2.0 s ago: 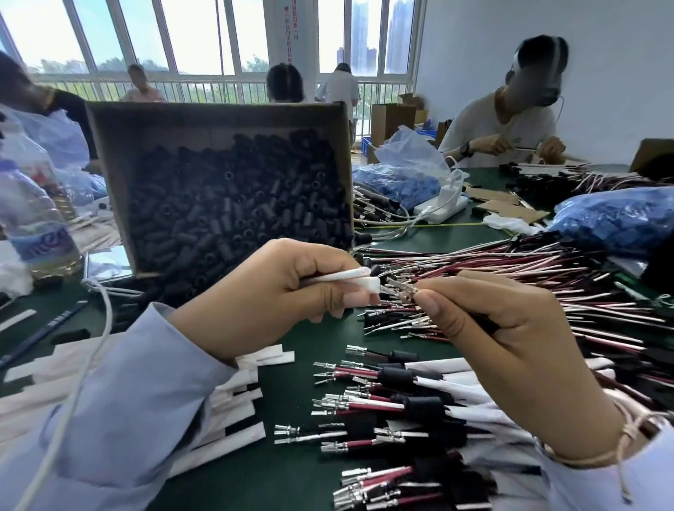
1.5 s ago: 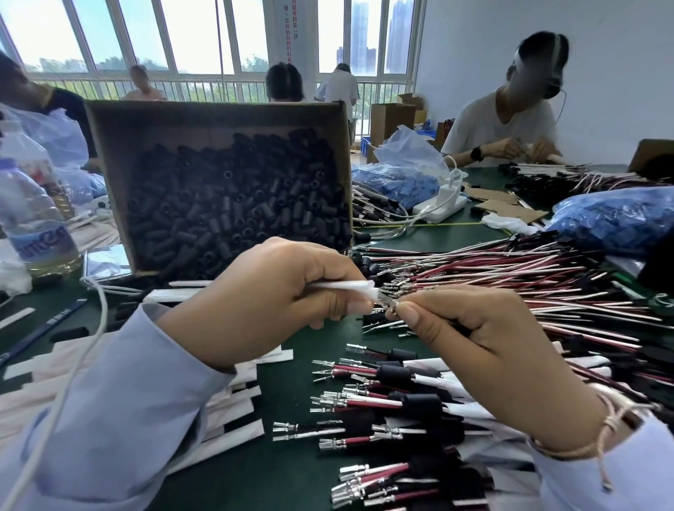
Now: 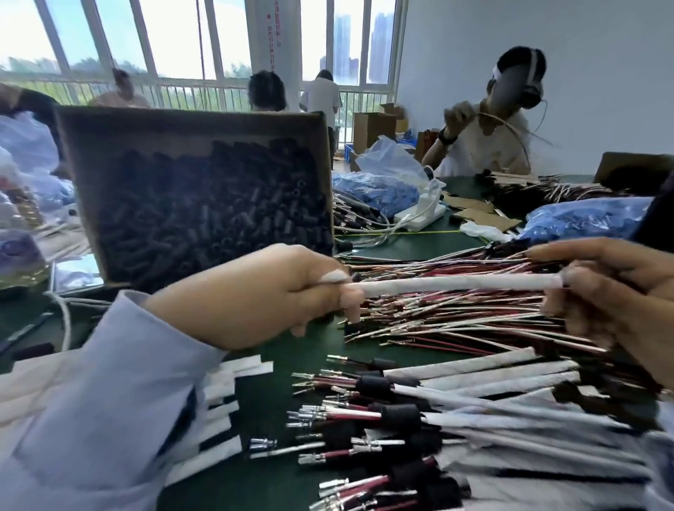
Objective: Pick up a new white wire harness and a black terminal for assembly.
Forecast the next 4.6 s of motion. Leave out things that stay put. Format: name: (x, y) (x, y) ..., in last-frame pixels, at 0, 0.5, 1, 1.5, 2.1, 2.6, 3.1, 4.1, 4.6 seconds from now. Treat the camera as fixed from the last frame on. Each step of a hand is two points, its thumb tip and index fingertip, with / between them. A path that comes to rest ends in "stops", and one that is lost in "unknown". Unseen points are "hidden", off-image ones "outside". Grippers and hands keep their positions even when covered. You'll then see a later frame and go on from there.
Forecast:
white fabric sleeve: (455, 283) (566, 392) (624, 397) (617, 392) (618, 395) (611, 401) (598, 408) (582, 471) (572, 462)
white fabric sleeve: (333, 277) (343, 314) (329, 294) (312, 269) (323, 275) (329, 290) (348, 291) (337, 316) (390, 322)
red, white and black wire harness: (455, 283) (366, 349) (390, 311) (386, 299) (394, 307) (386, 322) (401, 328) (582, 471) (572, 462)
black rubber terminal cap: hidden hidden hidden (351, 294) (359, 303) (358, 318) (360, 327) hidden hidden
left hand: (377, 291)/(355, 318) (364, 335)/(341, 367) (332, 313)/(320, 309) (354, 308)/(360, 292) (368, 319)/(369, 304) (373, 321)/(365, 323) (386, 300)/(363, 343) (392, 357)/(367, 350) unknown
right hand: (564, 268)/(522, 251) (346, 370)/(332, 319) (393, 312)/(386, 321) (396, 305)/(379, 300) (408, 306)/(393, 311) (400, 320)/(389, 333) (390, 328)/(370, 325) (573, 324)/(585, 316) unknown

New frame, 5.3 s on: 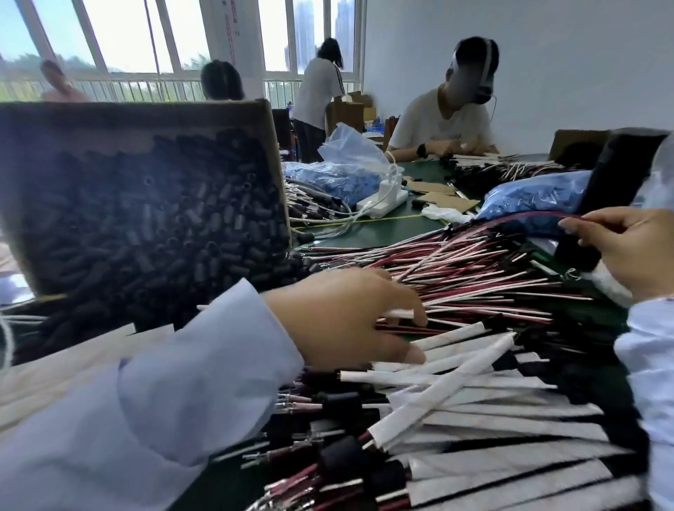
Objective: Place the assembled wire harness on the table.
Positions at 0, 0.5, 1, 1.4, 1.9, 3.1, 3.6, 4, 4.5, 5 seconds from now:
white fabric sleeve: (398, 314) (385, 256) (248, 345) (253, 358) (317, 278) hidden (182, 341) (163, 362) (363, 347) (503, 336)
red, white and black wire harness: (527, 215) (518, 238) (363, 282) (367, 250) (369, 277) (353, 320) (379, 325) (163, 362) (329, 315) (331, 308)
left hand: (433, 357)/(435, 315) (410, 268)/(378, 281) (294, 229)/(328, 261) (317, 241)/(360, 258) (337, 279)/(334, 302) (377, 330)/(355, 376) (364, 293)/(309, 331) (386, 297)/(345, 292) (320, 306)/(305, 343) (240, 315)/(226, 303)
right hand: (582, 214)/(585, 223) (592, 257)/(609, 257) (375, 270)/(370, 299) (389, 256)/(371, 231) (387, 291)/(372, 274) (356, 309)/(331, 255) (385, 345)/(377, 343) (353, 319)/(350, 234) (343, 302)/(328, 288) (339, 304)/(325, 302)

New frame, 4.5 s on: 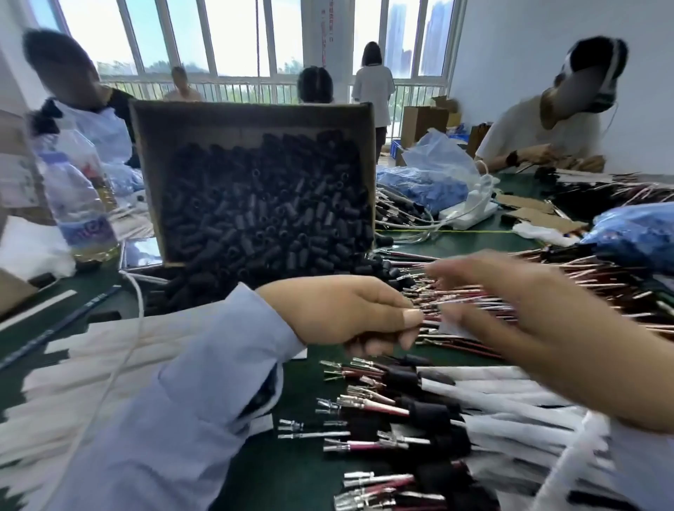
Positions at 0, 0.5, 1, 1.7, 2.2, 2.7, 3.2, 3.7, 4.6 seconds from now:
white fabric sleeve: (462, 361) (623, 382) (633, 396) (624, 390) (653, 400) (658, 398) (646, 402) (672, 430) (550, 410)
red, white and black wire harness: (427, 321) (415, 315) (416, 301) (438, 269) (448, 275) (439, 296) (433, 294) (414, 322) (522, 407)
black rubber terminal cap: hidden hidden hidden (390, 264) (414, 263) (405, 279) (400, 288) (406, 327) (415, 388)
left hand: (417, 311)/(400, 344) (322, 306)/(309, 292) (322, 306)/(315, 288) (388, 265)/(405, 252) (408, 269)/(433, 254) (408, 285)/(426, 271) (398, 293)/(419, 285) (473, 341)/(448, 336) outside
right hand: (451, 311)/(431, 295) (424, 312)/(408, 307) (424, 302)/(415, 301) (460, 279)/(438, 261) (465, 281)/(440, 266) (451, 297)/(429, 304) (450, 295)/(430, 297) (411, 354)/(414, 275) (551, 305)/(559, 329)

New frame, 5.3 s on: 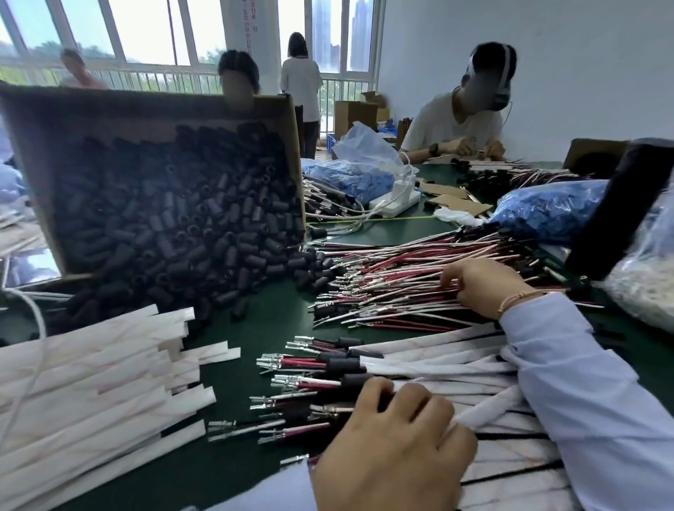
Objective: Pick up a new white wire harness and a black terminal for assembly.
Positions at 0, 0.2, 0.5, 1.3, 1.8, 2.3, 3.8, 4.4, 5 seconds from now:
red, white and black wire harness: (437, 282) (450, 241) (407, 217) (427, 226) (413, 269) (444, 249) (350, 287) (347, 325) (374, 286)
white fabric sleeve: hidden hidden hidden hidden hidden hidden (298, 285) (226, 292) (154, 299)
left hand: (451, 476)/(446, 476) (478, 442)/(486, 417) (402, 358)/(402, 328) (363, 267)/(357, 218) (342, 286)/(330, 306) (352, 254)/(316, 305) (301, 290)/(314, 286) (354, 350)/(341, 342) (336, 266)/(313, 292)
right hand: (459, 292)/(439, 284) (460, 245)/(453, 236) (401, 226)/(405, 218) (433, 247)/(439, 248) (461, 271)/(497, 281) (558, 247)/(564, 254) (365, 289)/(347, 294) (337, 340)/(298, 300) (391, 297)/(386, 280)

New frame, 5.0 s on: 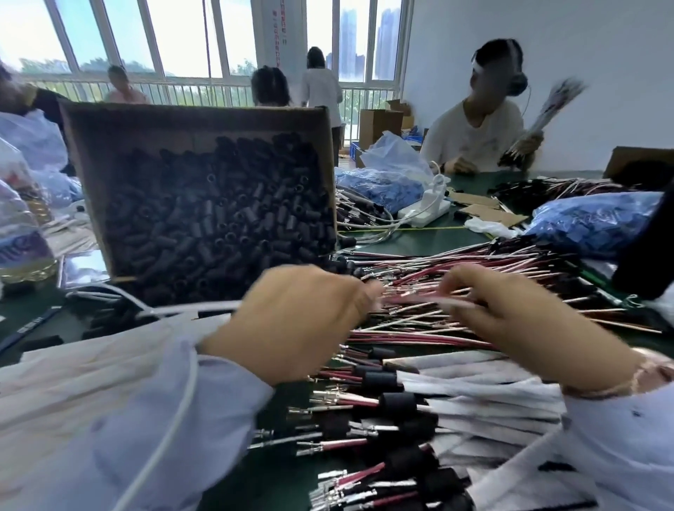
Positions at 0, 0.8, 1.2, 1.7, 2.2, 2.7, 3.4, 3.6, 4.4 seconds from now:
red, white and black wire harness: (416, 300) (379, 276) (398, 283) (401, 306) (399, 326) (396, 322) (373, 321) (402, 327) (451, 388)
white fabric sleeve: (205, 307) hidden hidden hidden hidden hidden (552, 379) (574, 398) (464, 391)
black rubber terminal cap: hidden hidden (303, 287) (351, 307) (350, 317) (346, 319) (349, 324) (379, 316) (398, 382)
left hand: (381, 280)/(354, 305) (280, 268)/(268, 273) (328, 305)/(333, 289) (362, 329)/(377, 298) (357, 339)/(369, 312) (344, 335)/(363, 311) (378, 303)/(364, 316) (406, 336)/(386, 285) (351, 306)/(330, 319)
right hand: (431, 312)/(425, 294) (401, 279)/(394, 280) (410, 278)/(396, 276) (423, 304)/(410, 317) (420, 325)/(422, 339) (414, 318)/(417, 342) (380, 322)/(366, 322) (370, 370)/(372, 292) (438, 329)/(460, 336)

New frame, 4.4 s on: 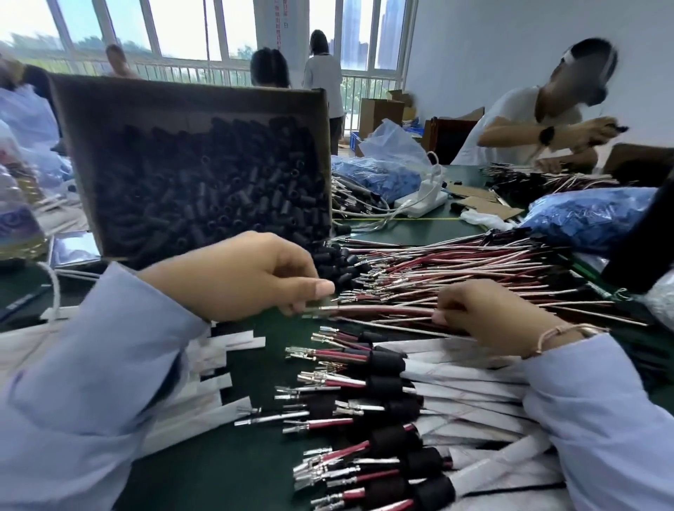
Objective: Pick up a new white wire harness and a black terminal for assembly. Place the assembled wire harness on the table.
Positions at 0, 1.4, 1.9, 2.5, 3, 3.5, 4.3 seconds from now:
red, white and black wire harness: (421, 312) (414, 256) (413, 248) (395, 258) (390, 276) (383, 266) (376, 266)
white fabric sleeve: hidden hidden (247, 267) (355, 261) (349, 273) (347, 260) (354, 262)
left hand: (341, 286)/(320, 301) (227, 418)/(230, 364) (248, 269)/(269, 279) (354, 258)/(367, 273) (356, 269)/(363, 270) (355, 255)/(359, 263) (357, 261)/(352, 272)
right hand: (428, 316)/(449, 323) (418, 250)/(404, 247) (419, 256)/(409, 255) (414, 269)/(387, 248) (401, 282)/(381, 276) (400, 269)/(383, 279) (395, 282)/(365, 238)

